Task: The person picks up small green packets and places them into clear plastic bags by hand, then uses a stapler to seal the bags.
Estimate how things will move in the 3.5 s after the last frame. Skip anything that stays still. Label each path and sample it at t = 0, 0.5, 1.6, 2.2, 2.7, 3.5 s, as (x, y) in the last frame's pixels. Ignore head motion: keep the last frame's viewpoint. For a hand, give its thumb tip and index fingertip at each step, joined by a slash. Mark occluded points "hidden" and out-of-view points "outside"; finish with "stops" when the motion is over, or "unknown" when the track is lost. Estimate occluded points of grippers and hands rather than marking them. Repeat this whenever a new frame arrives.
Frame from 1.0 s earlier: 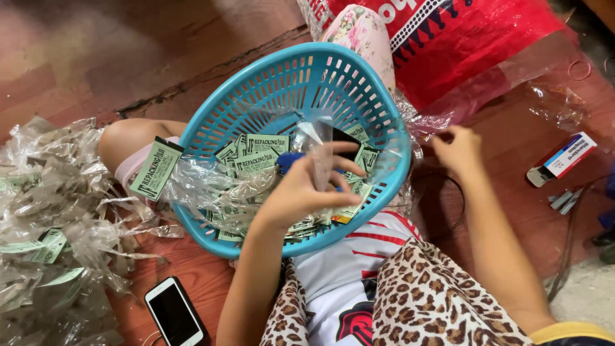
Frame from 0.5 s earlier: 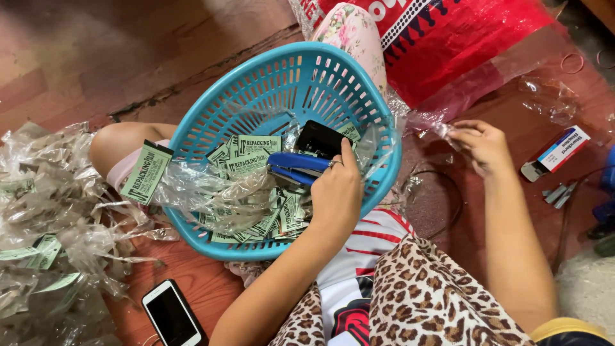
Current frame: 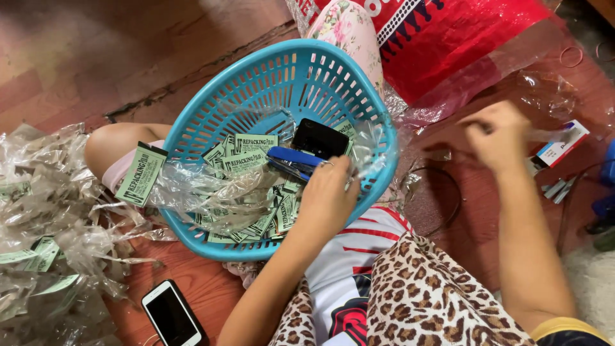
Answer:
bunch of small clear plastic bags: (365, 154) (280, 134) (279, 142) (301, 145) (314, 148) (320, 162)
single clear plastic bag: (533, 136) (430, 137) (298, 169) (327, 131) hidden hidden
left hand: (355, 180)/(350, 179) (294, 144)/(298, 132) (286, 130)/(281, 122) (294, 137)/(300, 124) (306, 143)/(318, 133) (306, 154)/(325, 162)
right hand: (473, 124)/(462, 116) (448, 137)/(448, 131) (293, 156)/(291, 147) (320, 97)/(350, 57) (315, 139)/(322, 123) (316, 135)/(310, 104)

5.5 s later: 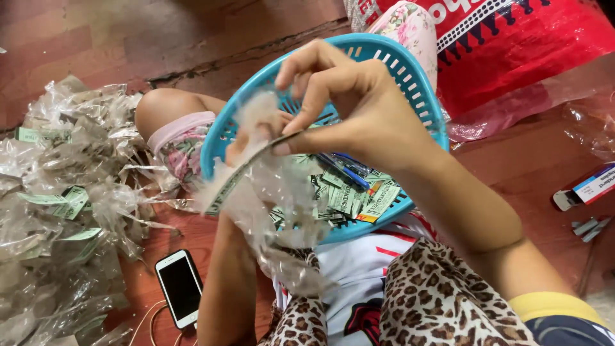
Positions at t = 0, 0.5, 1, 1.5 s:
bunch of small clear plastic bags: (261, 130) (283, 176) (292, 173) (284, 188)
green label card with attached clear bags: (261, 187) (260, 165) (268, 162) (260, 198)
left hand: (270, 147)/(277, 133) (248, 190)/(259, 137) (278, 155)/(266, 142) (281, 189)/(271, 197)
right hand: (280, 154)/(302, 132) (279, 131)/(309, 87) (287, 138)/(307, 104) (337, 165)/(349, 158)

